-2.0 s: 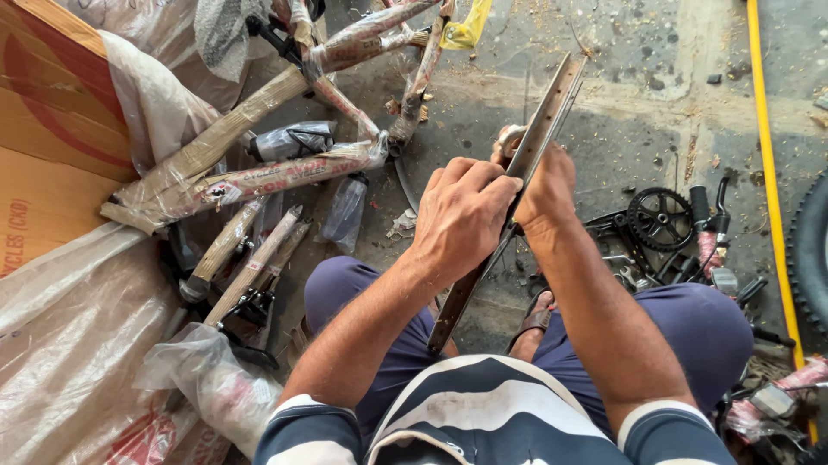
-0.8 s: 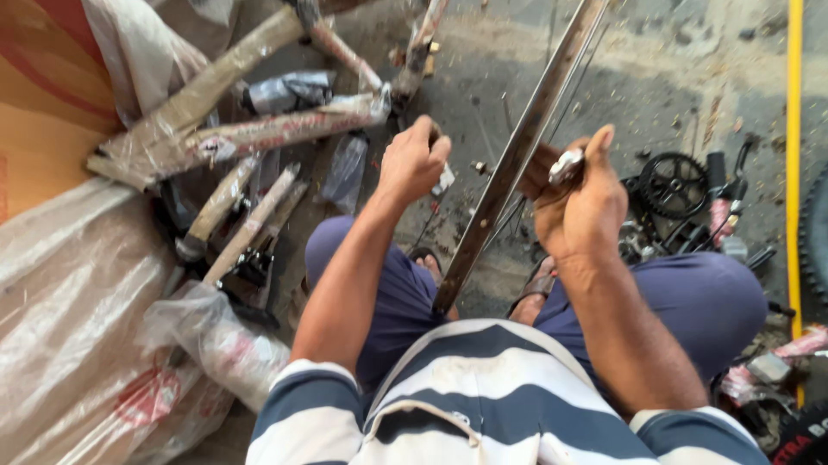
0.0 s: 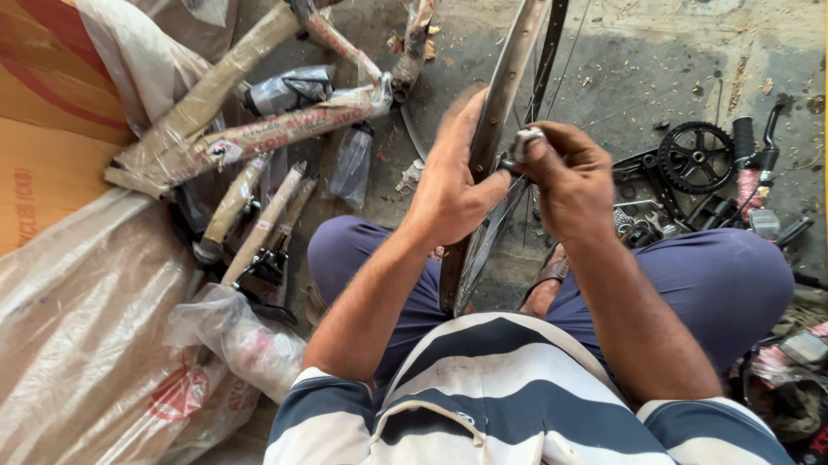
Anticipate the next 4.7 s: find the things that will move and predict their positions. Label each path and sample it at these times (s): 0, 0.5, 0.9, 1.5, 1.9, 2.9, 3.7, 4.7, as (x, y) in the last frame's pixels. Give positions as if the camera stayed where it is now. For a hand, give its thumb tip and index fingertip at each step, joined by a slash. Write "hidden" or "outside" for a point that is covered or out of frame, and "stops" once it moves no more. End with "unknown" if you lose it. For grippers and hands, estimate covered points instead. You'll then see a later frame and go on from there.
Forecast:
metal bicycle wheel with loose spokes: (498, 149) (430, 183) (395, 206) (399, 178) (429, 159) (497, 157) (544, 193) (602, 213)
round silver spoke wrench: (527, 142) (446, 163) (423, 175) (412, 168) (428, 143) hidden hidden (569, 211)
left hand: (494, 176)/(485, 90) (413, 216)/(407, 132) (382, 234)/(372, 152) (393, 213)/(373, 135) (413, 181)/(404, 124) (489, 198)/(492, 141) (542, 223)/(560, 177) (597, 247)/(615, 191)
right hand: (540, 144)/(535, 130) (453, 161)/(456, 144) (419, 163)/(422, 153) (420, 161)/(415, 139) (436, 139)/(429, 114) (507, 120)/(487, 111) (541, 167)/(512, 149) (608, 193)/(570, 210)

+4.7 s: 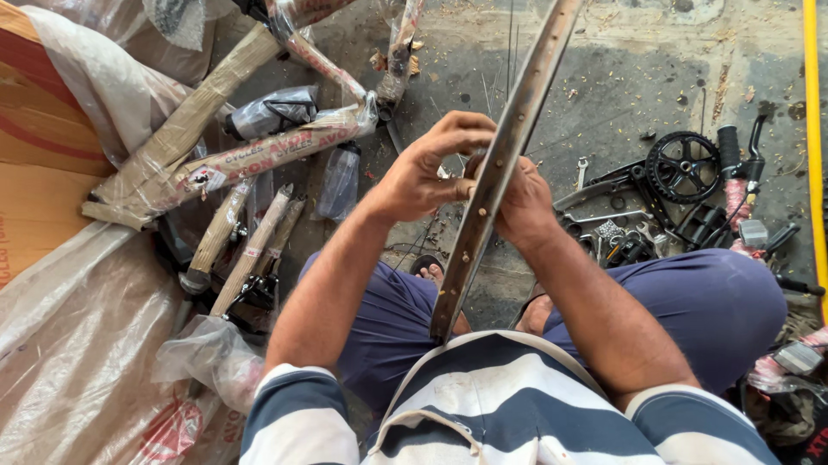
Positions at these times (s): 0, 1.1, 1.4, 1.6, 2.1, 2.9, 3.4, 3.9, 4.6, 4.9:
metal bicycle wheel with loose spokes: (499, 163) (514, 184) (512, 182) (503, 178) (479, 185) (490, 169) (442, 163) (453, 135) (470, 130) (468, 128)
round silver spoke wrench: (474, 165) (483, 188) hidden hidden hidden (557, 136) (501, 125) (451, 114) (471, 113) (479, 112)
left hand: (489, 194)/(505, 137) (532, 176)/(502, 172) (484, 176)/(487, 153) (508, 166)/(503, 152) (398, 198)/(391, 191) (481, 131)/(491, 125) (424, 116)/(431, 105) (437, 96)/(440, 81) (487, 114)/(486, 76) (492, 98)/(466, 87)
right hand: (504, 142)/(478, 166) (545, 170)/(514, 166) (533, 150)/(506, 141) (503, 160)/(501, 130) (493, 171)/(499, 134) (557, 132)/(567, 111) (436, 140)/(443, 126) (464, 100)/(437, 94) (484, 77)/(462, 73) (490, 86)/(464, 101)

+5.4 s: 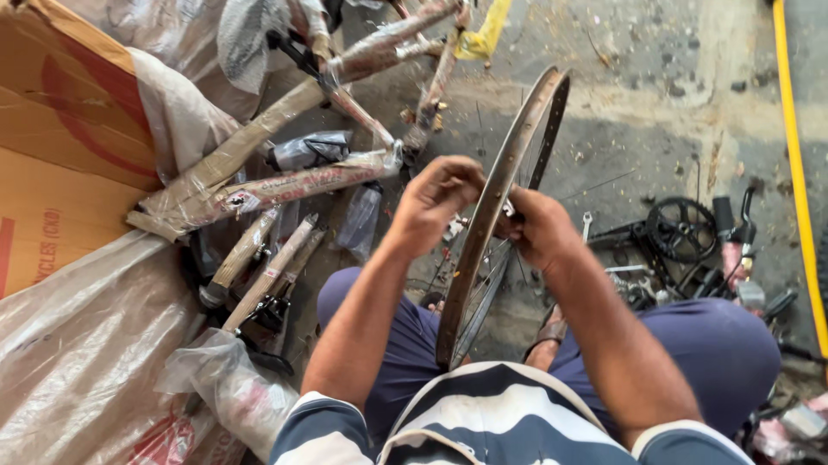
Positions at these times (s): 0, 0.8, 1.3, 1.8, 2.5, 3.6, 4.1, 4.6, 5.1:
metal bicycle wheel with loose spokes: (499, 220) (506, 212) (497, 212) (494, 226) (501, 212) (509, 204) (504, 199) (509, 197) (511, 197)
left hand: (488, 189)/(494, 162) (509, 225)/(488, 162) (499, 225)/(473, 175) (506, 234)/(481, 166) (511, 222)/(488, 170) (517, 214)/(492, 161) (511, 209)/(485, 162) (519, 206)/(495, 158) (523, 212)/(502, 157)
right hand: (507, 168)/(489, 188) (506, 184)/(478, 192) (513, 200)/(497, 195) (522, 202)/(498, 207) (500, 219)/(484, 212) (525, 186)/(494, 183) (510, 184)/(491, 194) (518, 197)/(496, 183) (514, 174)/(508, 165)

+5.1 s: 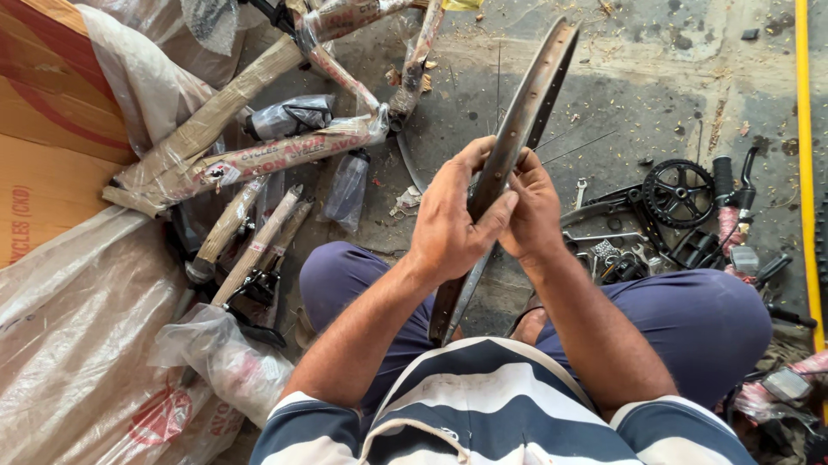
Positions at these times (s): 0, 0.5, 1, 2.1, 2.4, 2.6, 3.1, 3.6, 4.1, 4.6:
round silver spoke wrench: (500, 183) (498, 181) hidden hidden (508, 168) hidden hidden hidden hidden (491, 175)
left hand: (511, 199)/(488, 139) (499, 193)/(470, 140) (512, 199)/(486, 140) (502, 189)/(472, 139) (505, 192)/(478, 128) (502, 188)/(476, 133) (501, 188)/(474, 129) (498, 185)/(468, 132) (503, 186)/(477, 130) (483, 173)/(485, 145)
right hand: (504, 155)/(497, 144) (494, 181)/(475, 167) (495, 174)/(497, 157) (488, 182)/(490, 150) (506, 151)/(496, 153) (501, 170)/(480, 157) (501, 156)/(498, 144) (489, 175)/(485, 151) (515, 163)/(496, 154) (504, 153)/(504, 132)

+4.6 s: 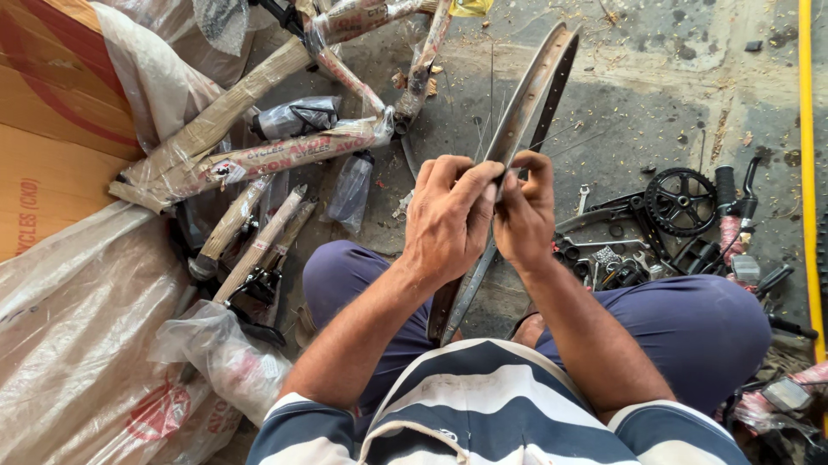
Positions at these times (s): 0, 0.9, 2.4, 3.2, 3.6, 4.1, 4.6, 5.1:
metal bicycle wheel with loose spokes: (498, 185) (499, 181) (497, 182) (489, 167) (494, 166) (484, 184) stops
round silver spoke wrench: (499, 189) (502, 185) (489, 192) (519, 175) (519, 177) stops
left hand: (493, 188)/(495, 160) (473, 174)/(482, 155) (482, 165)/(469, 153) (491, 137)/(477, 137) (501, 136)/(474, 140) (492, 147)/(482, 138) (496, 142)/(470, 140) (483, 153)/(475, 142)
right hand: (513, 167)/(513, 147) (489, 175)/(492, 166) (478, 183)/(479, 180) (488, 165)/(492, 165) (488, 166)/(491, 166) (486, 169)/(493, 172) (485, 168)/(487, 169) (484, 169)/(488, 168)

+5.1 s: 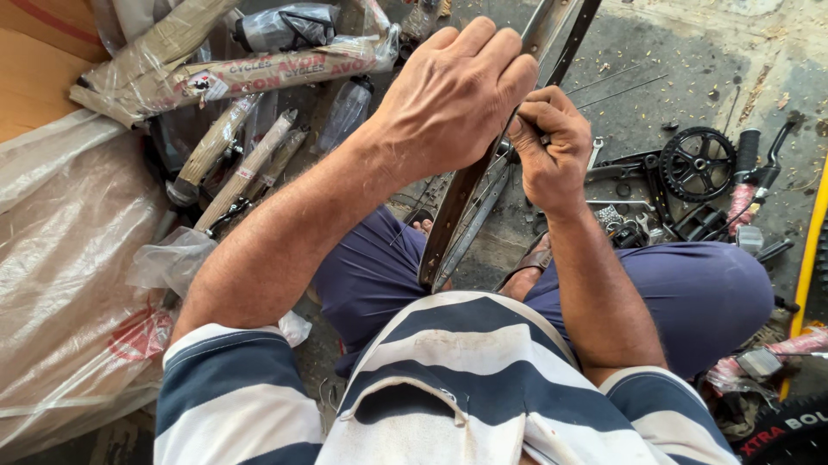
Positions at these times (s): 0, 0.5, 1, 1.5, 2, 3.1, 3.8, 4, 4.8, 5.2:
metal bicycle wheel with loose spokes: (508, 133) (513, 115) (513, 118) (513, 122) (488, 140) (480, 116) (496, 120) (502, 135) (494, 137) (504, 135)
round silver spoke wrench: (538, 136) (529, 128) (532, 131) (546, 130) (596, 67) (499, 102) (486, 101) (482, 104) (468, 116) (460, 122)
left hand: (508, 98)/(502, 83) (498, 111)/(498, 88) (482, 137)/(492, 117) (425, 155)/(426, 147) (491, 163)/(490, 81) (447, 70)/(458, 55) (466, 87)/(476, 60) (482, 96)/(510, 64) (517, 96)/(474, 71) (519, 111)/(495, 92)
right hand: (504, 117)/(508, 115) (501, 116)/(504, 115) (504, 118)/(507, 117) (513, 121)/(515, 119) (605, 71)/(606, 59) (477, 116)/(497, 98) (495, 84)/(480, 69) (494, 62)/(473, 63) (509, 89)/(477, 99) (521, 84)/(479, 91)

